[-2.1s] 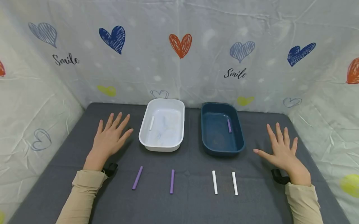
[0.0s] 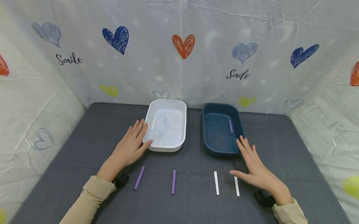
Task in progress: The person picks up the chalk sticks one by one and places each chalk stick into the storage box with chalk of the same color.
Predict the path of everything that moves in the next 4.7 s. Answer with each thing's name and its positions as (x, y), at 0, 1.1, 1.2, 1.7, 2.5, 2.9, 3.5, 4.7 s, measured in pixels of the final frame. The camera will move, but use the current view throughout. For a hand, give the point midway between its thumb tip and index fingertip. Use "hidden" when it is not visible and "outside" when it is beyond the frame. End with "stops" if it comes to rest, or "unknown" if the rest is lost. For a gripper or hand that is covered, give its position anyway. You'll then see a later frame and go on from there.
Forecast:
white chalk stick: (217, 184) (217, 184) (217, 184) (217, 184) (216, 183) (215, 182) (214, 181) (206, 173)
right hand: (222, 154) (210, 172) (209, 175) (204, 181) (202, 179) (201, 178) (200, 177) (193, 169)

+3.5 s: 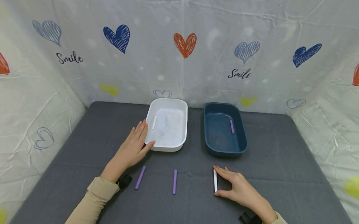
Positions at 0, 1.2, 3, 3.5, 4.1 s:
white chalk stick: (215, 181) (207, 173) (192, 160) (187, 156) (182, 152)
right hand: (202, 177) (195, 169) (181, 157) unknown

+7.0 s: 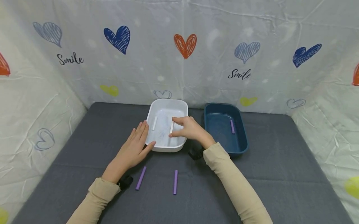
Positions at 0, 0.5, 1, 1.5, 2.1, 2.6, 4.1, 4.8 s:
white chalk stick: (172, 128) (171, 124) (170, 121) (168, 120) (167, 122) stops
right hand: (160, 126) (159, 122) (160, 124) (160, 121) (156, 122) (156, 122) (151, 118) (150, 110)

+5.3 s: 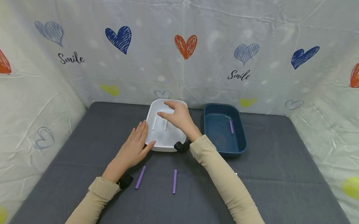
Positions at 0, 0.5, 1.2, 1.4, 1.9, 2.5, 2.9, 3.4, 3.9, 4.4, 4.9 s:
right hand: (152, 108) (153, 110) (170, 110) (176, 112) (188, 117) (199, 126) (206, 132) (213, 140) (220, 148) (224, 156) (223, 163)

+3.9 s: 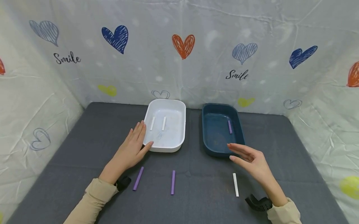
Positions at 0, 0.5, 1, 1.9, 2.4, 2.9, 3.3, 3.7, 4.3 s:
right hand: (219, 149) (223, 156) (221, 163) (220, 172) (222, 179) stops

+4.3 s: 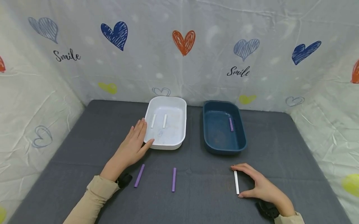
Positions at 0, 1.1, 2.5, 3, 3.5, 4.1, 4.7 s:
white chalk stick: (237, 182) (233, 180) (221, 178) (219, 175) (212, 170) (207, 166) (203, 160)
right hand: (221, 177) (217, 175) (207, 173) (205, 171) (199, 167) (194, 163) (189, 157)

